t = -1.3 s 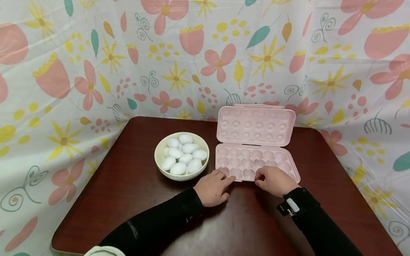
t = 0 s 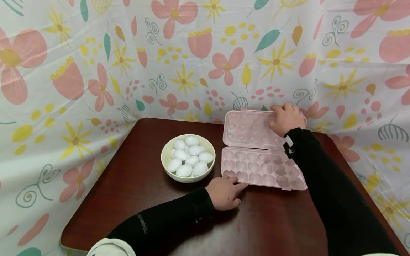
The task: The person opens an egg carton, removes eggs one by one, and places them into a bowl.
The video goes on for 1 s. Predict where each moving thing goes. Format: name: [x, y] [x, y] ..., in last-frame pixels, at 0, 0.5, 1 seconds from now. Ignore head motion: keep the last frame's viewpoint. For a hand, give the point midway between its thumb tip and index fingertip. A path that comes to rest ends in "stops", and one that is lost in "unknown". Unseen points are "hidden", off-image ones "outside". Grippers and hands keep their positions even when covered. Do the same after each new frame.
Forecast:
pink plastic egg carton: [263, 149] [265, 156] [265, 156]
right hand: [279, 114] [281, 136] [279, 139]

